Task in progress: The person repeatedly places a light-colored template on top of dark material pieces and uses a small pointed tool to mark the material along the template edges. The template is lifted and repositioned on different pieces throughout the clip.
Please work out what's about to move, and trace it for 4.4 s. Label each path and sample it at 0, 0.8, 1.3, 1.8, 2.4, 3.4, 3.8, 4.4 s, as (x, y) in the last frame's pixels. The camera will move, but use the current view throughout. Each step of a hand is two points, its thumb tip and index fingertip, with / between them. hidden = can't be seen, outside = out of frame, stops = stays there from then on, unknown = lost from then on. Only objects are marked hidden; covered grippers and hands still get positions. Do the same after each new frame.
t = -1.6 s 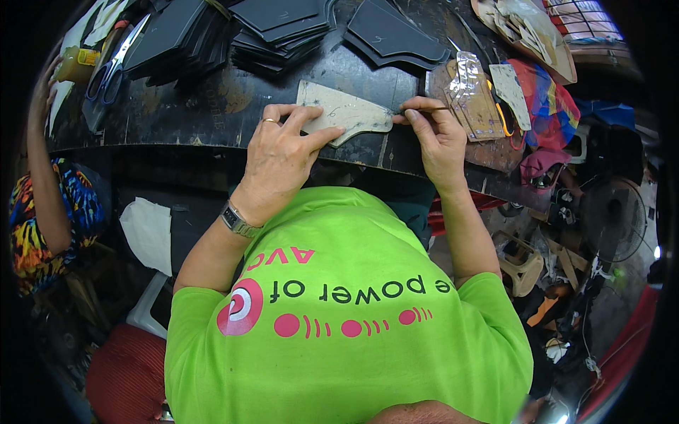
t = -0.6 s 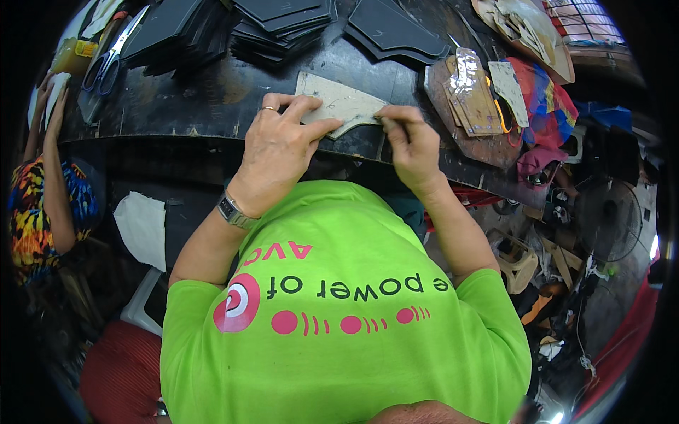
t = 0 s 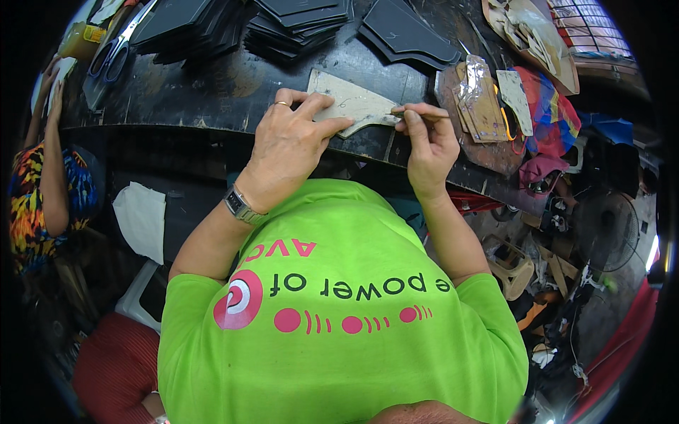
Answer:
light cardboard template: (352, 101) (349, 98) (344, 103) (341, 105) (325, 104) (351, 105) (403, 55) (479, 15)
thin pointed marking tool: (418, 114) (385, 115) (383, 81) (362, 59) (340, 71) (375, 96) hidden hidden
dark leather piece: hidden hidden hidden hidden hidden hidden (405, 90) (408, 32)
dark leather piece: (299, 5) (299, 5) (299, 5) (299, 5) (299, 5) (299, 5) (299, 5) outside
left hand: (322, 133)/(345, 121) (327, 128)/(335, 116) (328, 141)/(339, 114) (326, 157)/(340, 118) (317, 177)/(348, 125) (327, 146)/(332, 111) (304, 14)/outside outside
right hand: (407, 112)/(405, 105) (370, 118)/(368, 113) (366, 87)/(361, 81) (344, 61)/(341, 58) (326, 82)/(323, 75) (368, 112)/(377, 88) (425, 64)/(431, 65) (504, 38)/(502, 34)

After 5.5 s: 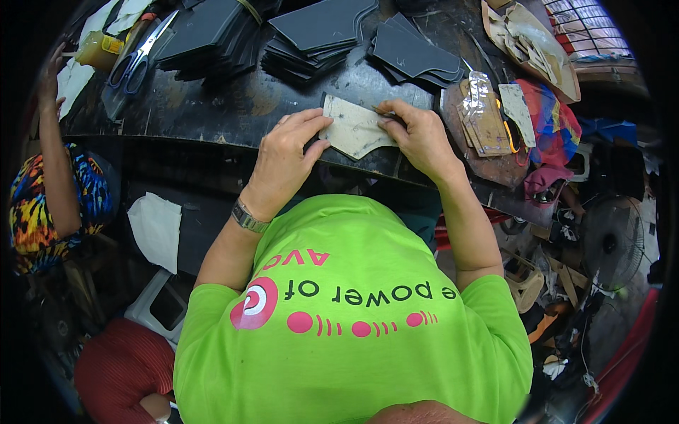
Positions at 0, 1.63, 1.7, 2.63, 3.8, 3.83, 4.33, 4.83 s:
thin pointed marking tool: hidden hidden hidden (397, 118) (432, 132) (432, 132) (428, 126) hidden
left hand: (325, 142)/(327, 120) (317, 148)/(326, 134) (318, 148)/(327, 134) (340, 188)/(358, 152) (344, 184)/(375, 148) (344, 184)/(375, 148) (346, 179)/(372, 147) (347, 179)/(372, 146)
right hand: (381, 121)/(380, 110) (373, 132)/(360, 109) unknown

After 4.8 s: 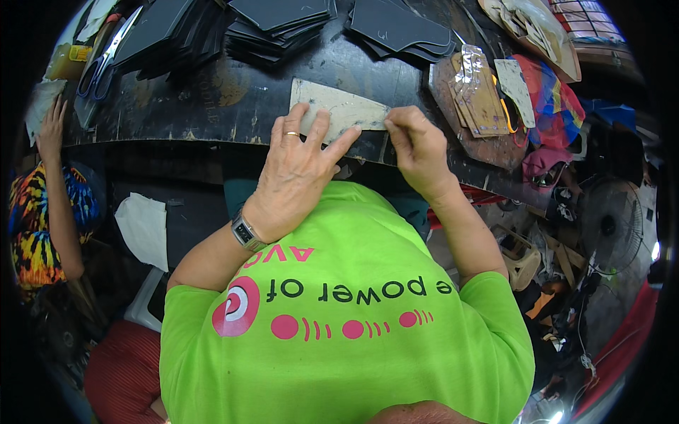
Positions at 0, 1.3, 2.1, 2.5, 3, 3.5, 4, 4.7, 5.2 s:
light cardboard template: (337, 108) (337, 107) (335, 105) (321, 111) (322, 110) (318, 112) (319, 114) (333, 110) (339, 108)
thin pointed marking tool: hidden (392, 116) (397, 96) (342, 91) (337, 64) (328, 81) (331, 83) (362, 75) (376, 95)
left hand: (330, 165)/(355, 128) (315, 151)/(328, 130) (310, 152)/(326, 132) (303, 162)/(319, 136) (305, 166)/(323, 137) (307, 164)/(324, 135) (306, 165)/(323, 134) (306, 166)/(321, 136) (291, 86)/(295, 49)
right hand: (387, 122)/(390, 122) (368, 120)/(371, 117) (364, 100)/(360, 102) (321, 98)/(326, 96) (314, 71)/(315, 70) (312, 84)/(313, 84) (307, 94)/(310, 92) (337, 80)/(332, 79) (358, 124)/(371, 109)

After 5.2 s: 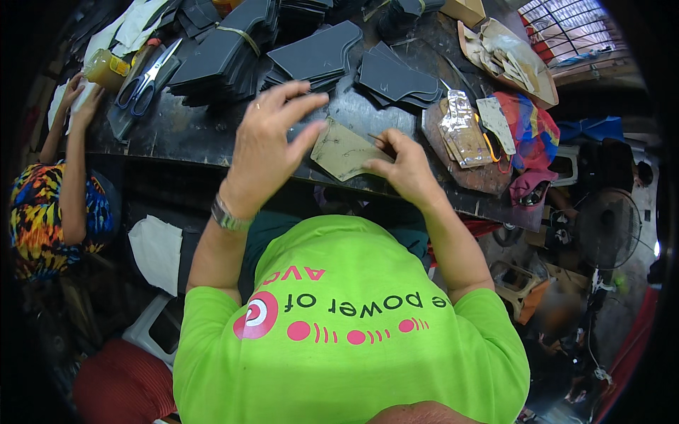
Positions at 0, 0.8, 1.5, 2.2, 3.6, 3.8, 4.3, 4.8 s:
light cardboard template: (348, 151) (396, 111) (357, 157) (357, 160) (494, 124) stops
light template with glossy brown back: hidden hidden hidden hidden (460, 131) (463, 129) (389, 161) (369, 136)
thin pointed marking tool: (379, 139) (448, 89) (411, 115) (375, 142) hidden hidden hidden hidden
dark leather piece: (331, 176) (399, 74) (399, 74) (404, 77) (349, 149) (350, 148) hidden hidden
left hand: (313, 127)/(318, 98) (301, 60)/(283, 39) (296, 55)/(291, 28) (384, 96)/(386, 81) (318, 176)/(320, 153) (319, 175)/(322, 153) (375, 178)/(400, 158) (328, 169)/(322, 133)
right hand: (365, 164)/(375, 151) (424, 102)/(421, 100) (377, 148)/(385, 143) (375, 148)/(381, 142) (467, 154)/(483, 149) (475, 144)/(484, 141) (413, 162)/(408, 156) (398, 140)/(392, 129)

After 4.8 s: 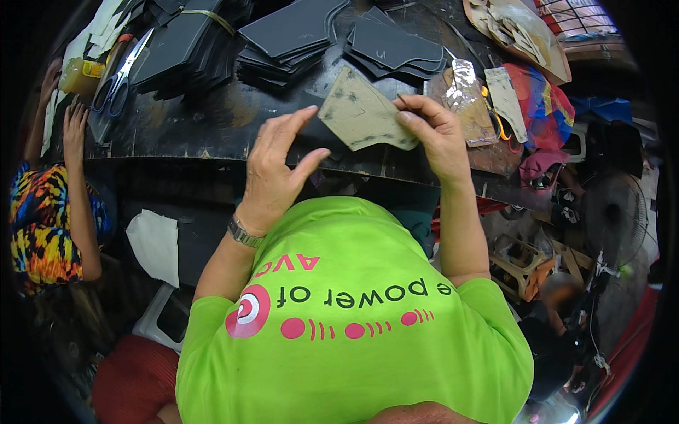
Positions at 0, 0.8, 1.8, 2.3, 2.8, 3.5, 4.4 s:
light template with glossy brown back: (364, 112) (335, 124) (342, 126) stops
thin pointed marking tool: hidden (348, 110) (382, 127) (437, 107) (417, 122) (419, 123) (432, 120)
left hand: (319, 151)/(309, 112) (305, 145)/(307, 130) (299, 147)/(322, 134) (299, 148)/(324, 135) (299, 149)/(324, 136) (306, 155)/(327, 140) (314, 152)/(328, 140)
right hand: (397, 116)/(390, 103) (359, 118)/(355, 105) (386, 149)/(388, 125) (417, 120)/(413, 112) (404, 124)/(401, 118) (403, 127)/(401, 122) (418, 122)/(414, 117)

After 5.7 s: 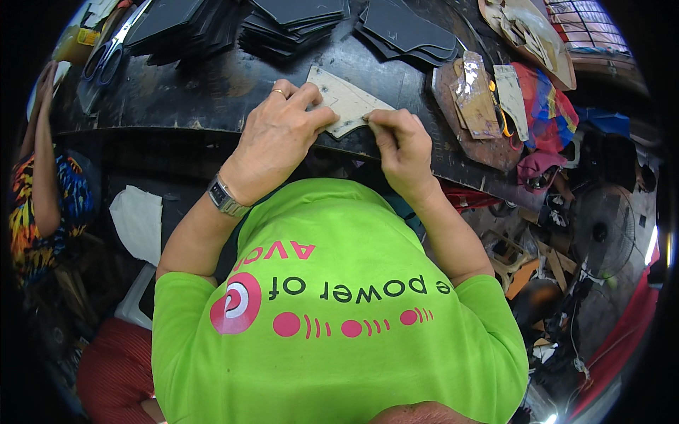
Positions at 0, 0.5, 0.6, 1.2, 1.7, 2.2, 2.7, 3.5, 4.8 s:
light template with glossy brown back: (347, 103) (345, 99) (346, 99) (345, 100) (328, 101) (335, 100) (334, 102) (315, 92) (377, 61)
thin pointed marking tool: (377, 119) (381, 115) (357, 127) (356, 99) (355, 76) (361, 60) (350, 61) (332, 93) hidden
left hand: (314, 126)/(329, 117) (316, 126)/(329, 117) (315, 125)/(330, 118) (315, 127)/(330, 116) (322, 146)/(331, 118) (322, 147)/(334, 118) (321, 154)/(333, 118) (320, 170)/(339, 134) (301, 9)/outside
right hand: (374, 121)/(375, 119) (360, 125)/(362, 120) (352, 130)/(346, 123) (357, 127)/(356, 121) (334, 84)/(336, 79) (340, 65)/(340, 63) (328, 69)/(328, 65) (317, 102)/(312, 98) (405, 81)/(413, 75)

